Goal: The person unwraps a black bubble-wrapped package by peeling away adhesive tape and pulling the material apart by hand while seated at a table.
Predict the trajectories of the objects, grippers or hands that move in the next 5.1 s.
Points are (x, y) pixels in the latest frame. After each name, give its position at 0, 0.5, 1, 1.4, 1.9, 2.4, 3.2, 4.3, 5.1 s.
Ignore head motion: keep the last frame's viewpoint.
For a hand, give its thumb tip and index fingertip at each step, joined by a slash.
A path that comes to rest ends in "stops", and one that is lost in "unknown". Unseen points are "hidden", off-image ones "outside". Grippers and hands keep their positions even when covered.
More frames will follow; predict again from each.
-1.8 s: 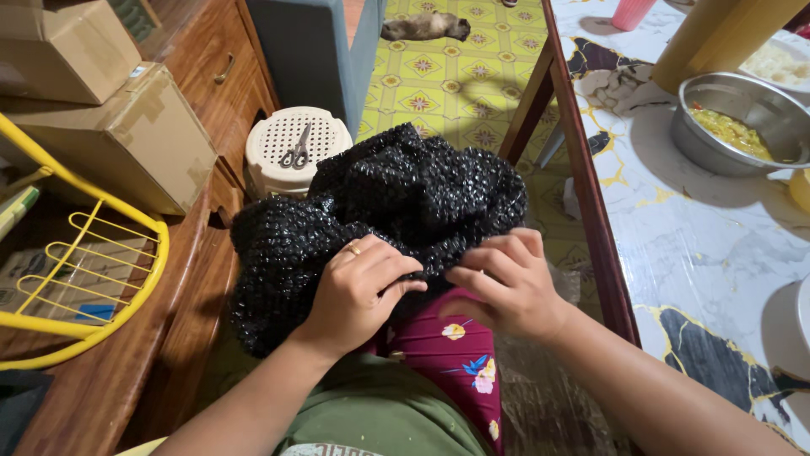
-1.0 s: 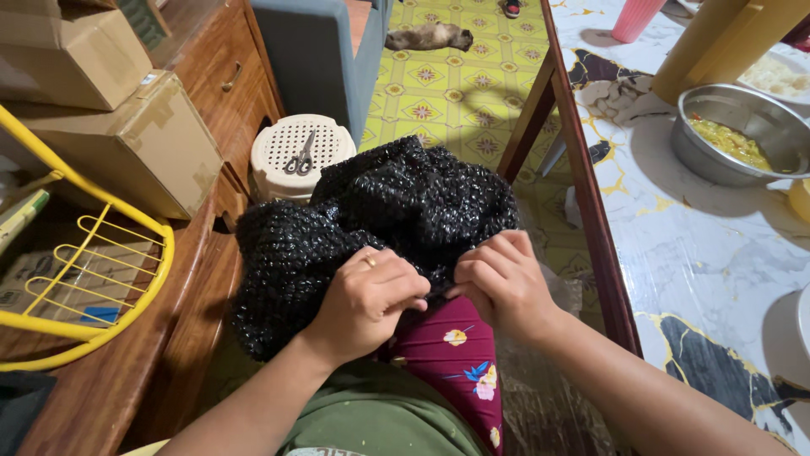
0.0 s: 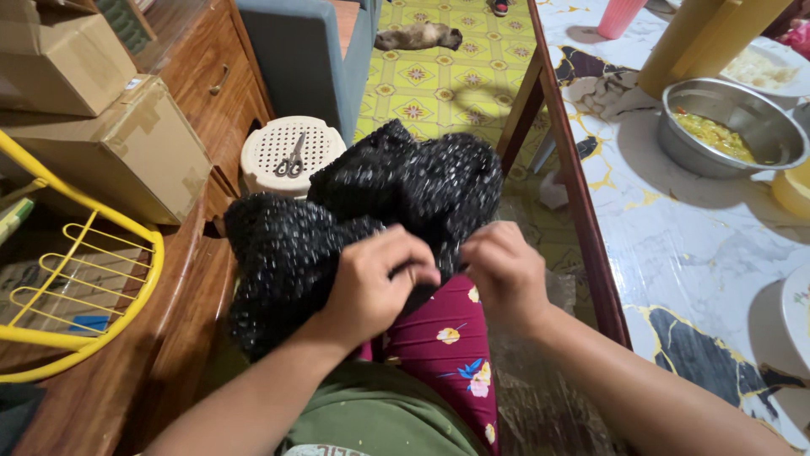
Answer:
black sequined fabric: (364, 218) (447, 171) (430, 230) (422, 232) (423, 225) (419, 214) (414, 213) (416, 203) (416, 203)
left hand: (434, 271)/(423, 265) (576, 206)/(562, 191) (462, 208)/(453, 205) (468, 274)/(460, 201) (450, 257)/(462, 217) (456, 250)/(450, 236) (461, 252)/(444, 242) (446, 249)/(438, 237) (447, 251)/(442, 244)
right hand: (466, 263)/(465, 251) (637, 178)/(662, 181) (500, 215)/(506, 208) (483, 241)/(490, 224) (482, 238)/(483, 229) (489, 228)/(500, 208) (478, 249)/(483, 243) (473, 251)/(481, 232) (473, 256)/(485, 237)

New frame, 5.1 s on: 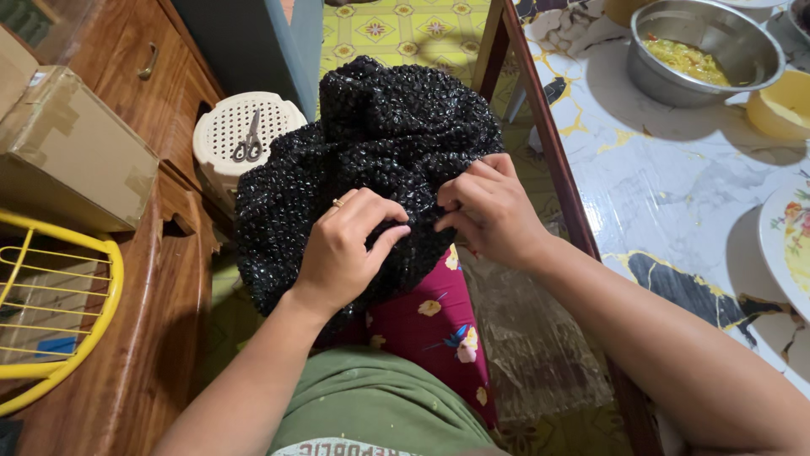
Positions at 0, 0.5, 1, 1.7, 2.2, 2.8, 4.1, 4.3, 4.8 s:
left hand: (405, 227)/(397, 220) (398, 226)/(389, 223) (414, 238)/(401, 222) (402, 237)/(389, 213) (397, 229)/(392, 209) (397, 232)/(392, 215) (413, 233)/(419, 216) (409, 223)/(410, 217) (412, 234)/(412, 221)
right hand: (436, 227)/(446, 206) (428, 241)/(438, 210) (434, 230)/(442, 220) (428, 226)/(452, 209) (435, 224)/(455, 215) (431, 219)/(449, 207) (439, 231)/(444, 224) (432, 229)/(436, 217) (447, 202)/(438, 191)

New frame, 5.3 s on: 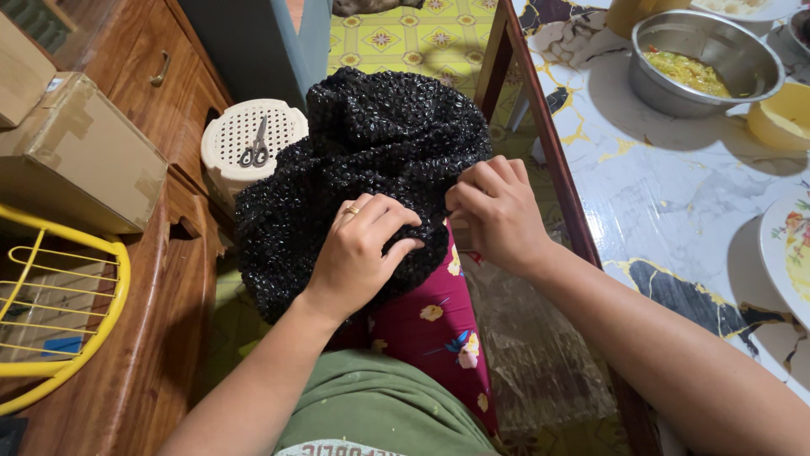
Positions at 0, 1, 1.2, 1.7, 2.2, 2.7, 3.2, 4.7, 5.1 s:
black sequined fabric: (362, 184) (360, 186) (359, 186) (359, 185) (351, 195) (353, 199) (353, 201) (347, 202) (345, 204)
left hand: (416, 244)/(415, 223) (432, 239)/(420, 221) (432, 239)/(421, 228) (419, 232)/(409, 228) (451, 212)/(450, 182) (442, 230)/(432, 222) (439, 230)/(425, 219) (436, 222)/(433, 214) (421, 211)/(415, 206)
right hand: (452, 218)/(455, 206) (448, 225)/(449, 212) (450, 224)/(449, 212) (463, 193)/(462, 165) (471, 195)/(469, 189) (462, 187)/(470, 168) (467, 182)/(469, 170) (446, 223)/(457, 205) (444, 228)/(454, 180)

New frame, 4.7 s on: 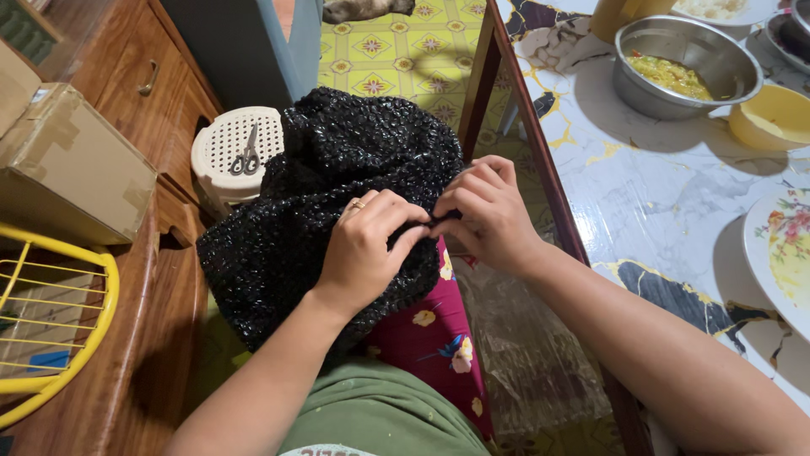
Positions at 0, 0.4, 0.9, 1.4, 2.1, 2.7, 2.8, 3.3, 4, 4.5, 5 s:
black sequined fabric: (334, 210) (332, 213) (333, 210) (331, 215) (332, 215) (329, 214) (330, 214) (331, 218) (334, 228) stops
left hand: (424, 228)/(421, 221) (409, 217)/(403, 213) (424, 232)/(425, 211) (395, 224)/(397, 217) (417, 232)/(412, 223) (434, 239)/(422, 215) (430, 235)/(422, 221) (418, 247)/(406, 234) (408, 223)/(389, 219) (403, 230)/(403, 205) (373, 215)/(373, 211)
right hand: (434, 229)/(444, 211) (433, 234)/(441, 186) (447, 212)/(450, 209) (434, 253)/(436, 211) (434, 231)/(442, 217) (442, 222)/(449, 204) (441, 225)/(448, 207) (448, 191)/(455, 161) (442, 201)/(457, 195) (450, 191)/(460, 192) (438, 219)/(449, 206)

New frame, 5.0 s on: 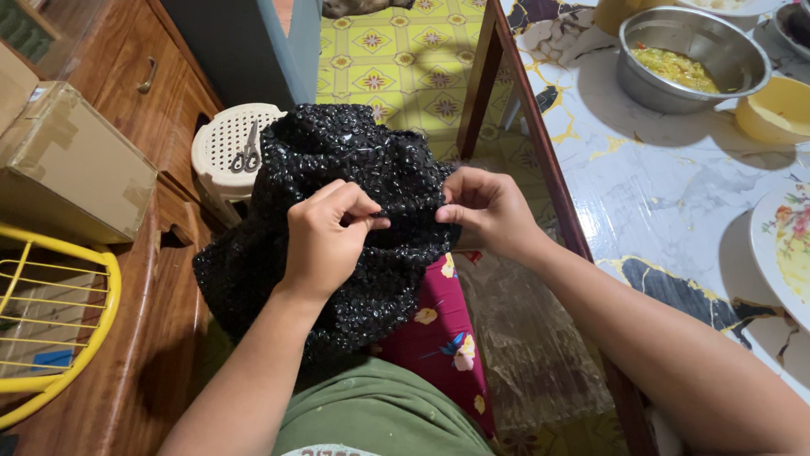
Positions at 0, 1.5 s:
left hand: (372, 214)/(372, 210) (415, 229)/(405, 221)
right hand: (438, 217)/(449, 204) (431, 228)/(431, 210)

